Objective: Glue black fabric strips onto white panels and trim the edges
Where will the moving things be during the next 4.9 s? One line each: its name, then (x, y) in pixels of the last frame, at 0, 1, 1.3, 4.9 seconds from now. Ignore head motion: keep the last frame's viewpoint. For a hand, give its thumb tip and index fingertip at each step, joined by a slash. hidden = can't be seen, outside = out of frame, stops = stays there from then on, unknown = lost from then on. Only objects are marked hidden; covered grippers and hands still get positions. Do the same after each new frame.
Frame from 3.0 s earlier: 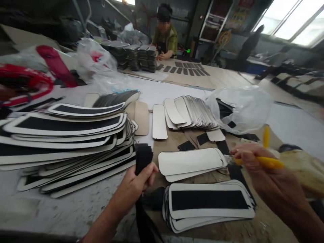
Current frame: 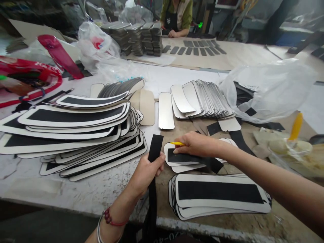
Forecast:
yellow-handled glue brush: (179, 144) (206, 146) (226, 141) (292, 149)
single black fabric strip: (192, 159) (194, 153) (193, 152) (204, 152)
right hand: (176, 151)/(180, 153) (202, 151)/(206, 150) (220, 145)/(221, 145) (262, 138)/(256, 144)

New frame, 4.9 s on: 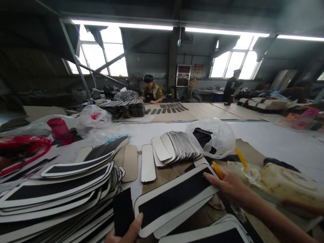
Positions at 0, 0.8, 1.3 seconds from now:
yellow-handled glue brush: (223, 179) (226, 181) (233, 193)
single black fabric strip: (175, 198) (177, 199) (180, 207)
white rounded panel: (175, 198) (177, 199) (180, 207)
right hand: (205, 175)/(208, 180) (206, 169)/(213, 174) (215, 178)/(223, 185)

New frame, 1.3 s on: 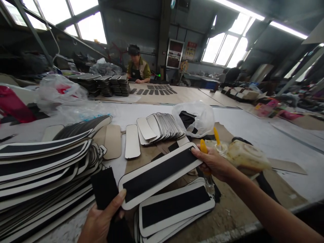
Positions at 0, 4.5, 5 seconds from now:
yellow-handled glue brush: (206, 161) hidden (214, 185)
bundle of black fabric strips: (106, 190) hidden (109, 215)
single black fabric strip: (160, 174) hidden (165, 202)
white rounded panel: (160, 174) hidden (165, 202)

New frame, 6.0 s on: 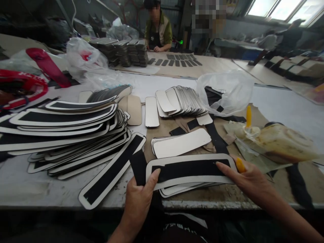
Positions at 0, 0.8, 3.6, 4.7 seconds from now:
yellow-handled glue brush: (241, 169) (238, 168) hidden (231, 196)
bundle of black fabric strips: (139, 169) (138, 167) (146, 166) (147, 170)
single black fabric strip: (191, 169) (189, 168) (198, 174) (188, 175)
white rounded panel: (191, 169) (189, 168) (198, 174) (188, 175)
left hand: (158, 169)/(153, 165) (154, 169)/(155, 160) (161, 169)/(159, 179) (162, 174)/(160, 186)

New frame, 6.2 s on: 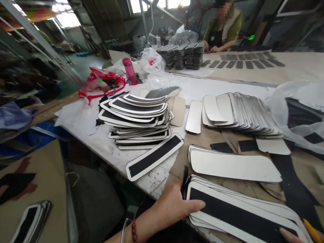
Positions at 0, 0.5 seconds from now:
small stack of white panels with black strips: (240, 221) (248, 217)
left hand: (201, 203)/(195, 190) (201, 190)/(198, 178)

